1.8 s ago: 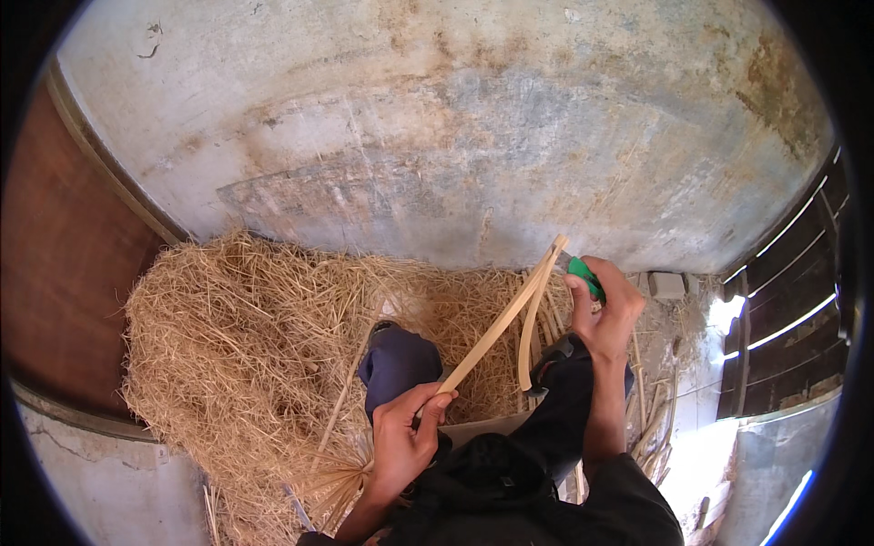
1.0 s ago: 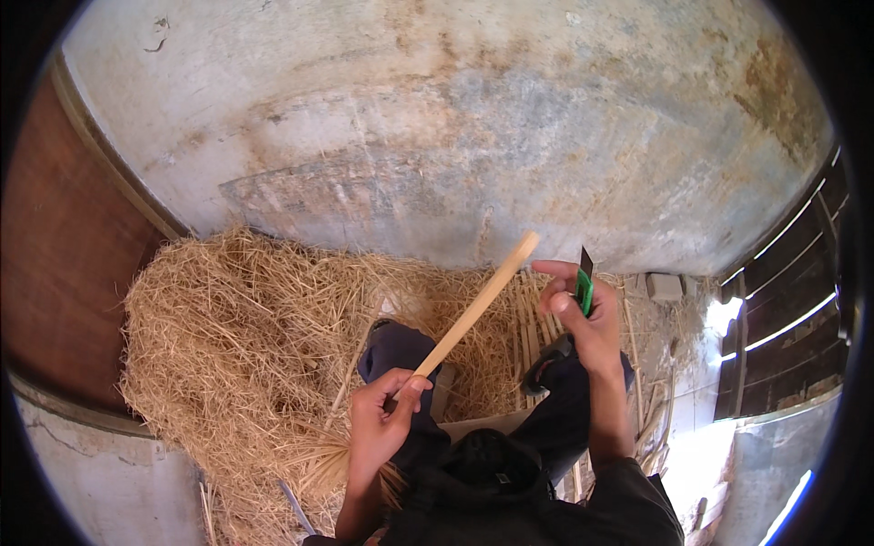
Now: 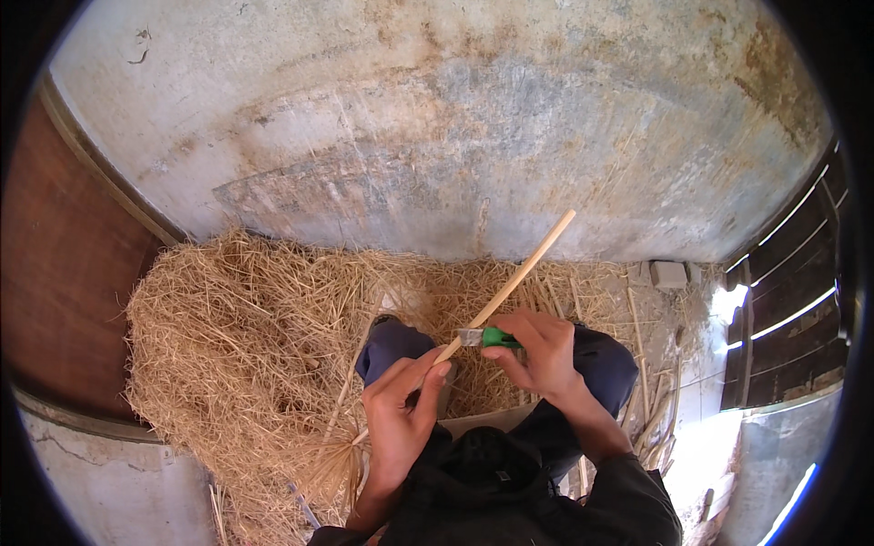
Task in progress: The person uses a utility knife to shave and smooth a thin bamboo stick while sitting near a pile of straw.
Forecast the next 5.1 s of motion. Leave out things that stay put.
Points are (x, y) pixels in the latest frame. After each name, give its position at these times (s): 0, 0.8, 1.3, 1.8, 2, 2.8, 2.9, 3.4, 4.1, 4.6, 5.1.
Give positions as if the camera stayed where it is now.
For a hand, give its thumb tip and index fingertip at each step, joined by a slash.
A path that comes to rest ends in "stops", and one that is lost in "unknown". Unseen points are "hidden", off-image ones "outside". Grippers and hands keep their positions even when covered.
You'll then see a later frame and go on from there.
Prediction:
bamboo stick with a frayed tuft: (481, 319) (469, 338) (479, 312) (481, 314) (480, 314) (431, 368) (424, 358) (429, 333) (475, 333) (497, 314) (516, 306)
green utility knife: (496, 337) (564, 275) (490, 341) (493, 341) (497, 335) (644, 218) (618, 239) (588, 258) (607, 264) (582, 305) (492, 361)
left hand: (440, 367)/(437, 351) (437, 377)/(438, 368) (435, 368)/(445, 369) (434, 372)/(443, 385) (434, 373)/(443, 388) (403, 402)/(412, 412) (398, 395)/(407, 402) (400, 372)/(399, 356) (422, 381)/(415, 355) (441, 375)/(432, 354) (451, 379)/(447, 351)
right hand: (480, 349)/(495, 324) (541, 282)/(556, 269) (474, 352)/(490, 325) (476, 351)/(494, 325) (481, 347)/(499, 322) (623, 224)/(625, 225) (595, 244)/(605, 235) (561, 264)/(561, 250) (582, 250)/(557, 255) (583, 321)/(560, 281) (466, 376)/(481, 337)

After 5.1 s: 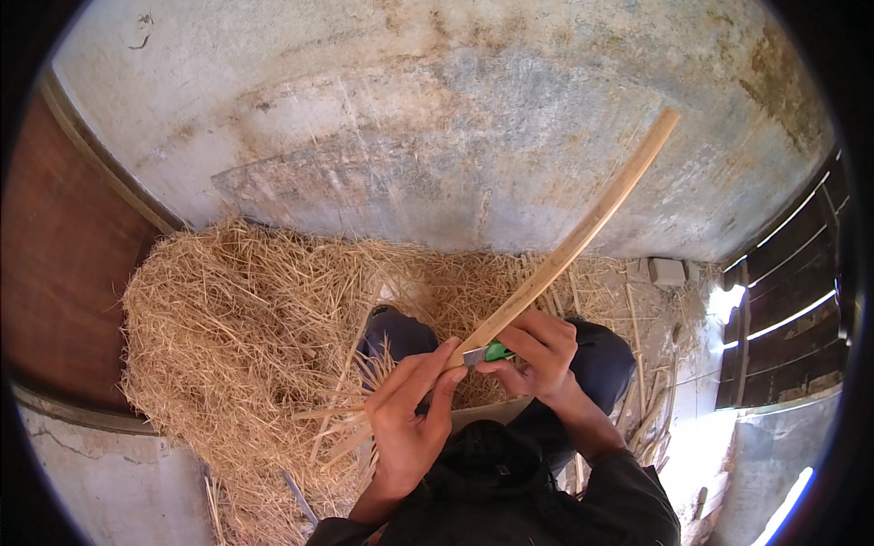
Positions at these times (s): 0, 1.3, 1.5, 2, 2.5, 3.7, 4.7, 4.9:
bamboo stick with a frayed tuft: (523, 296) (529, 283) (520, 283) (529, 285) (543, 279) (502, 337) (510, 322) (505, 321)
green utility knife: (497, 352) (543, 315) (534, 314) (536, 322) (530, 332) (636, 223) (590, 275) (593, 260)
left hand: (456, 370)/(453, 340) (449, 382)/(446, 360) (447, 381)/(441, 354) (429, 451)/(394, 379) (461, 363)/(477, 337) (432, 394)/(445, 382) stops
right hand: (471, 366)/(486, 327) (512, 325)/(534, 296) (508, 322)/(526, 292) (508, 336)/(525, 295) (500, 348)/(518, 309) (621, 223)/(620, 214) (561, 278)/(577, 257) (581, 251)/(592, 236)

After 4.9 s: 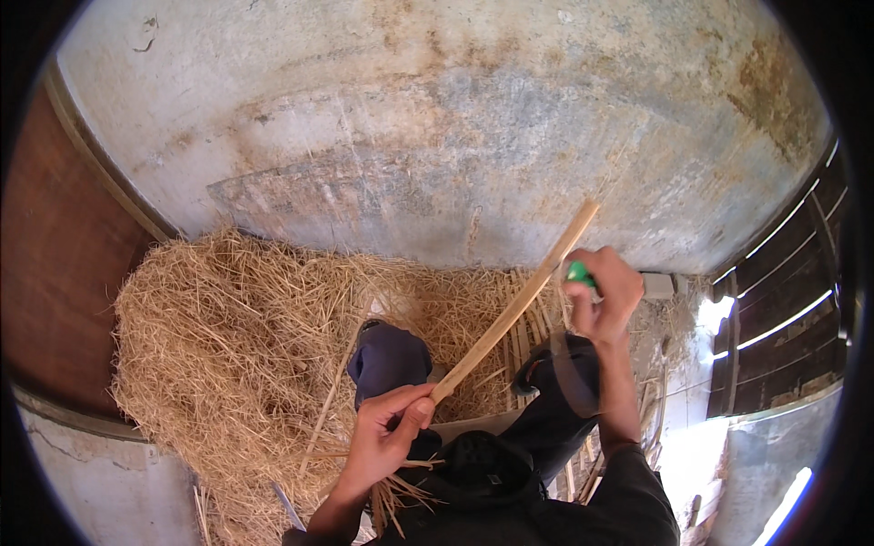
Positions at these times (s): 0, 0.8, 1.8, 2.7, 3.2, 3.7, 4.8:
bamboo stick with a frayed tuft: (496, 333) (490, 312) (493, 337) (506, 318) (509, 323) (501, 376) (516, 308)
green utility knife: (580, 274) (496, 354) (580, 275) (485, 373) (491, 372) (644, 234) (489, 374)
left hand: (428, 400)/(441, 391) (432, 385)/(434, 368) (434, 403)/(436, 388) (433, 396)/(449, 387) (435, 399)/(458, 396) (431, 421)/(446, 417) (447, 393)/(455, 396)
right hand: (569, 265)/(580, 251) (477, 368)/(491, 337) (561, 277)/(571, 264) (468, 386)/(488, 351) (473, 380)/(493, 350) (636, 236)/(627, 232) (468, 384)/(490, 353)

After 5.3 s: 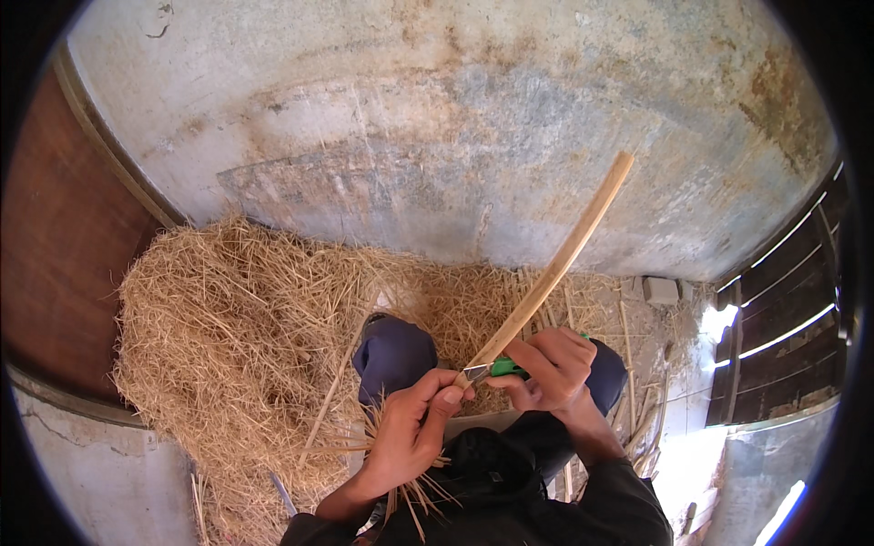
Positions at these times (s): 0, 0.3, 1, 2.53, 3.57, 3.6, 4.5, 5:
bamboo stick with a frayed tuft: (526, 308) (525, 311) (506, 316) (501, 343) (514, 369) (512, 362) (403, 281) (484, 253)
green utility knife: (503, 367) (504, 365) (597, 285) (645, 198) (480, 238) (479, 238) (514, 253) (594, 234)
left hand: (455, 385)/(465, 394) (456, 385)/(466, 394) (444, 392)/(451, 391) (439, 399)/(452, 391) (498, 381)/(504, 366) (492, 375)/(497, 361) (396, 307)/(397, 297) (437, 345)/(443, 323)
right hand: (484, 374)/(506, 345) (484, 374)/(506, 343) (592, 294)/(583, 277) (636, 198)/(633, 199) (452, 259)/(470, 252) (451, 257)/(468, 251) (486, 265)/(503, 263) (576, 223)/(530, 212)

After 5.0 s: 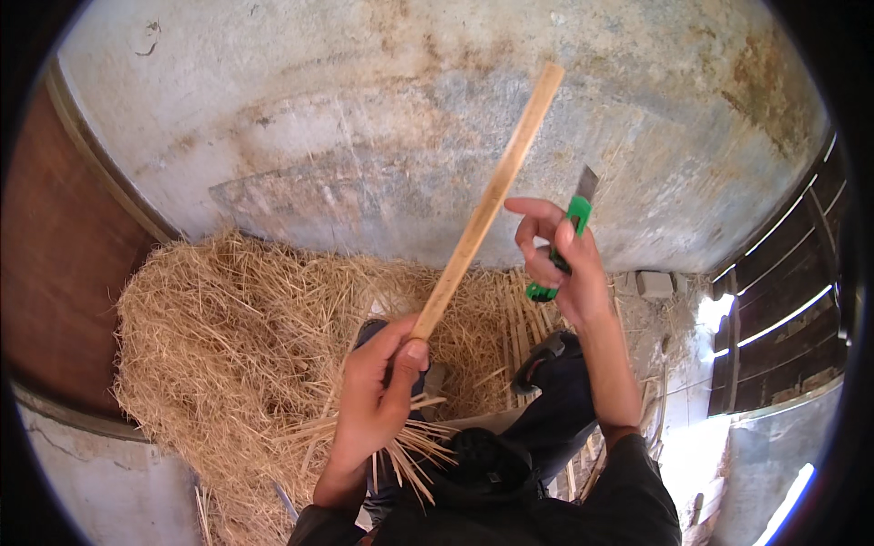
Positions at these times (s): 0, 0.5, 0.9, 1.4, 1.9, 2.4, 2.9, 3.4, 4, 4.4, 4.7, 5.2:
bamboo stick with a frayed tuft: (464, 254) (513, 279) (514, 253) (514, 248) (501, 250) (484, 261) (505, 250) (499, 253) (489, 258) (471, 263) (501, 257) (507, 258)
green utility knife: (571, 229) (577, 251) (506, 331) (481, 350) (482, 345) (531, 306) (478, 350) (479, 348) (475, 346) (547, 283) (481, 345) (481, 351)
left hand: (422, 345)/(428, 324) (453, 364)/(454, 342) (446, 365)/(450, 337) (445, 369)/(454, 355) (445, 365)/(451, 367) (436, 374)/(441, 371) (446, 365)/(447, 355) (446, 368)/(444, 364) (439, 369)/(437, 381) (426, 368)/(428, 366) (439, 370)/(439, 362) (447, 372)/(444, 368)
right hand: (551, 219)/(508, 212) (535, 251)/(515, 242) (482, 351)/(493, 311) (464, 363)/(477, 328) (470, 352)/(486, 322) (507, 314)/(523, 289) (462, 360)/(477, 331) (463, 356)/(481, 328) (472, 339)/(486, 320) (520, 290)/(532, 273) (466, 359)/(475, 324) (461, 363)/(477, 330)

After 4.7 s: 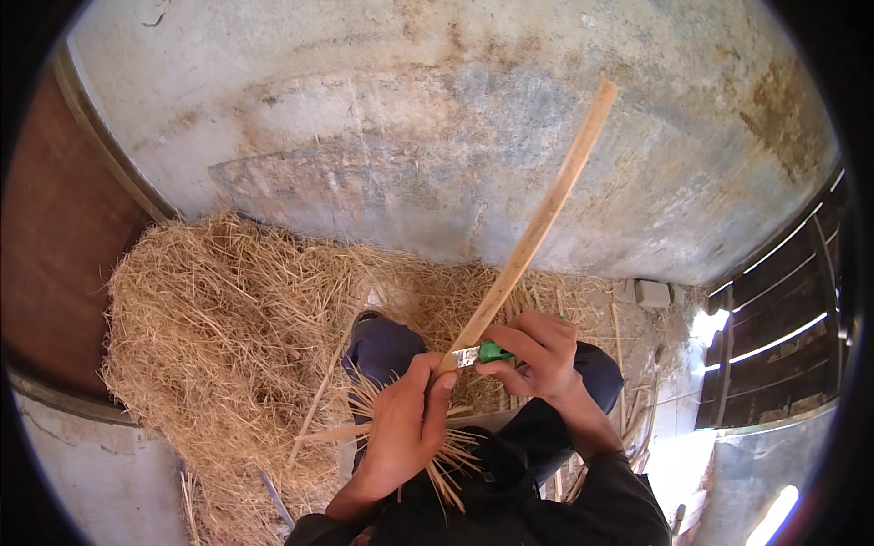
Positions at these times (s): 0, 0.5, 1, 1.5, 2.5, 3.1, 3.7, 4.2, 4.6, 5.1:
bamboo stick with a frayed tuft: (519, 262) (525, 264) (525, 266) (515, 274) (523, 276) (523, 277) (519, 281) (516, 285) (513, 296) (511, 284)
green utility knife: (492, 352) (491, 359) (495, 355) (511, 337) (491, 368) (497, 363) (501, 356) (506, 348) (555, 301) (560, 325)
left hand: (447, 377)/(447, 368) (456, 379)/(452, 374) (456, 378)/(450, 383) (452, 382)/(447, 387) (462, 386)/(464, 390) (467, 386)/(459, 392) (466, 384)/(459, 388) (462, 385)/(454, 392) (460, 394)/(452, 401) (460, 384)/(453, 389)
right hand: (474, 366)/(487, 331) (470, 370)/(489, 337) (477, 366)/(495, 335) (510, 326)/(527, 300) (473, 380)/(489, 347) (477, 375)/(495, 344) (482, 366)/(499, 337) (486, 360)/(504, 330) (555, 292)/(563, 279) (531, 332)/(546, 307)

